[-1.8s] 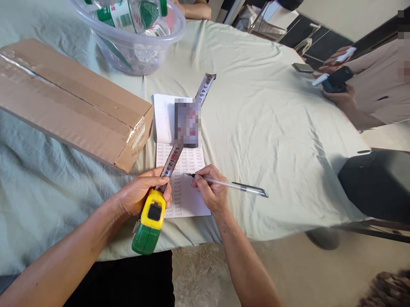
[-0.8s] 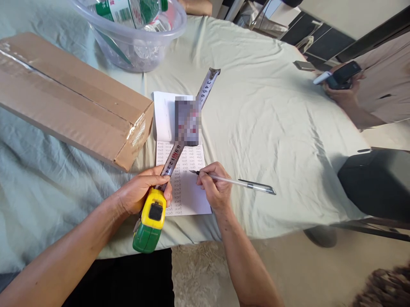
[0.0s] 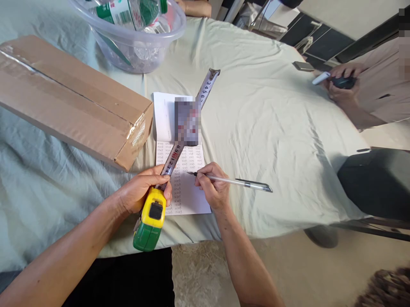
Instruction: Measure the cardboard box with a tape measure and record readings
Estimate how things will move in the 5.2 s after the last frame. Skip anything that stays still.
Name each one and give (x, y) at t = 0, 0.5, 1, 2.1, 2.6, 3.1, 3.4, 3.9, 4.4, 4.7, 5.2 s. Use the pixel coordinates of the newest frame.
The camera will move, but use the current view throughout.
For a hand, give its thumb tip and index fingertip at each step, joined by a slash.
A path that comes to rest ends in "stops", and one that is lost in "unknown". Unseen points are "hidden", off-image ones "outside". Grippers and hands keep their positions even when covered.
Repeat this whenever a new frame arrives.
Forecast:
yellow and green tape measure: (151, 220) (149, 222) outside outside outside outside hidden hidden outside (62, 304) outside
clear pen with black cap: (231, 181) (240, 180) (193, 168) (142, 172) (154, 177) (175, 184) (173, 185) (169, 184) (193, 167) (206, 157) (162, 164)
brown cardboard box: (76, 100) (76, 100) (76, 100) (78, 140) (92, 135) (102, 151) (115, 152) (114, 150) (131, 125) (141, 111) (108, 116)
left hand: (170, 179)/(174, 174) (170, 183)/(177, 178) (124, 240)/(136, 239) (52, 280)/(71, 277) (32, 280)/(63, 265) outside outside outside (50, 234)/(71, 231) (88, 231)/(102, 228) (79, 256)/(92, 254)
right hand: (201, 174)/(200, 179) (227, 158)/(221, 155) (166, 177)/(188, 132) (119, 180)/(137, 133) (129, 187)/(168, 117) (152, 192)/(168, 117) (147, 189)/(163, 121) (144, 189)/(163, 119) unknown

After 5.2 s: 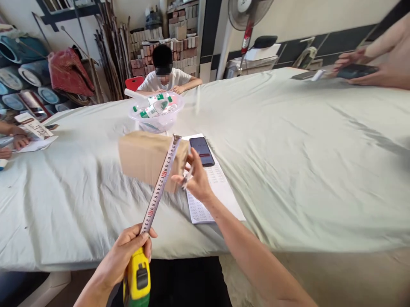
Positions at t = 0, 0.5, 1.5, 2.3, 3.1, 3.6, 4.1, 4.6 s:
yellow and green tape measure: (137, 280) (176, 251) (192, 227) stops
clear pen with black cap: (188, 176) (237, 175) (248, 194) stops
brown cardboard box: (154, 159) (143, 160) stops
left hand: (152, 230)/(156, 236) (186, 208)/(189, 211) (203, 197)/(211, 192) (204, 196)/(205, 194) stops
right hand: (175, 177)/(190, 147) (222, 160)/(214, 151) (222, 190)/(221, 190) (222, 189)/(222, 191) stops

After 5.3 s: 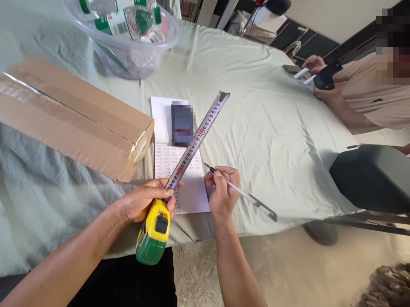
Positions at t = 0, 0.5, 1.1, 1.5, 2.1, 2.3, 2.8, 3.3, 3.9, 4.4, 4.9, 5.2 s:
yellow and green tape measure: (154, 232) outside outside outside outside outside outside hidden outside (68, 298) outside outside
clear pen with black cap: (241, 192) (213, 192) (138, 175) (133, 177) (152, 178) (151, 179) (168, 190) (167, 203) (176, 182) (199, 168) (191, 169) (149, 177)
brown cardboard box: (77, 118) (77, 118) (89, 132) (75, 135) (94, 131) (93, 135) (94, 160) (102, 167) (117, 144) (140, 118) (126, 111) (92, 128)
left hand: (175, 193)/(182, 187) (171, 257)/(178, 256) (47, 252)/(61, 253) (44, 262)/(59, 263) (38, 281)/(60, 278) (36, 281)/(62, 274) (6, 282)/(30, 280) outside outside/(26, 234) (89, 233)/(105, 230) (89, 237)/(102, 234) (87, 236)/(99, 234)
right hand: (217, 173)/(215, 172) (188, 180)/(196, 163) (109, 192)/(152, 122) (106, 193)/(145, 130) (120, 189)/(159, 140) (121, 195)/(161, 135) (146, 201)/(154, 129) (139, 206)/(144, 136) (148, 177)/(159, 125) (180, 155)/(174, 131) (171, 158)/(172, 123) (125, 186)/(158, 125)

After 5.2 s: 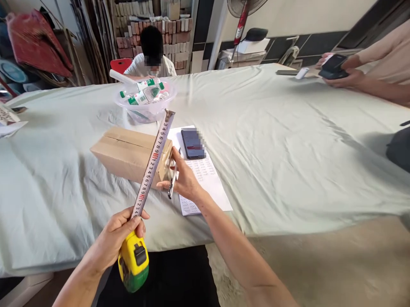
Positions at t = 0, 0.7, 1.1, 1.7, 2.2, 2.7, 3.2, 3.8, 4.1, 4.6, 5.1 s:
yellow and green tape measure: (133, 261) (190, 231) (186, 225) (186, 223) (185, 223) (185, 224) (186, 226) (186, 226) (186, 225) (185, 225) (185, 231)
clear pen with black cap: (174, 178) (237, 193) (238, 191) (236, 190) (237, 190) (240, 191) (239, 192) (240, 191) (241, 192) (240, 191) (250, 190)
left hand: (141, 215)/(147, 217) (197, 194)/(197, 192) (196, 192)/(193, 191) (196, 191)/(194, 190) (196, 192)/(194, 190) (196, 193)/(193, 191) (195, 195)/(194, 192) (195, 195)/(195, 192) (195, 195)/(194, 191) (196, 193)/(196, 191) (198, 198)/(204, 195)
right hand: (159, 185)/(174, 144) (214, 183)/(211, 180) (213, 184)/(213, 187) (213, 183)/(212, 186) (214, 183)/(213, 187) (217, 184)/(215, 188) (216, 184)/(214, 188) (217, 184)/(215, 189) (218, 184)/(216, 189) (218, 184)/(217, 189) (229, 174)/(227, 175)

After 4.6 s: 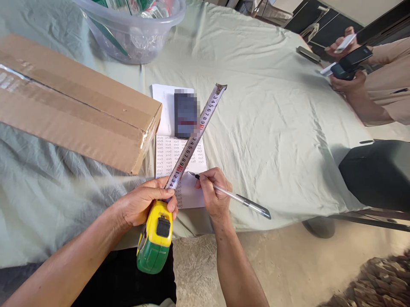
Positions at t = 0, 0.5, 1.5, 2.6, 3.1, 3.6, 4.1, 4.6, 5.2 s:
yellow and green tape measure: (155, 236) (153, 245) outside outside outside hidden outside outside outside
clear pen with black cap: (230, 194) (243, 195) (142, 182) (149, 176) (178, 187) (170, 182) (172, 179) (185, 165) (185, 169)
brown cardboard box: (80, 103) (80, 103) (107, 125) (96, 130) (106, 136) (119, 141) (117, 138) (123, 116) (114, 109)
left hand: (177, 192)/(177, 187) (179, 202)/(187, 196) (45, 263)/(67, 249) (40, 274)/(64, 262) outside/(12, 242) outside outside (60, 238)/(84, 225) (74, 243)/(92, 234)
right hand: (205, 177)/(202, 184) (225, 170)/(219, 169) (116, 181)/(157, 112) (123, 190)/(151, 131) (149, 187)/(170, 115) (142, 183)/(159, 118) (144, 180)/(165, 116) (161, 157)/(174, 109) (160, 161)/(171, 109)

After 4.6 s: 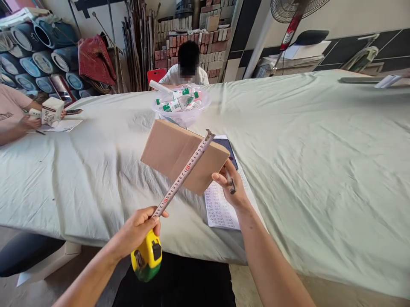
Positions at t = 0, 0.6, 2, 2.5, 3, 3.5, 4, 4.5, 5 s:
yellow and green tape measure: (147, 256) (153, 263) (210, 238) stops
clear pen with black cap: (229, 180) (230, 182) (281, 219) (278, 217) (279, 218) (283, 220) (281, 220) (283, 219) (284, 220)
brown cardboard box: (184, 156) (182, 152) (165, 152) stops
left hand: (160, 215)/(167, 217) (164, 223)/(170, 225) (226, 212)/(227, 208) (226, 212)/(226, 208) (227, 211)/(227, 208) (227, 212)/(227, 208) (227, 211)/(225, 208) (227, 212)/(230, 208) (227, 212)/(231, 208)
right hand: (213, 173)/(217, 149) (213, 173)/(215, 150) (246, 200)/(248, 207) (245, 200)/(247, 207) (247, 200)/(248, 208) (248, 201)/(250, 209) stops

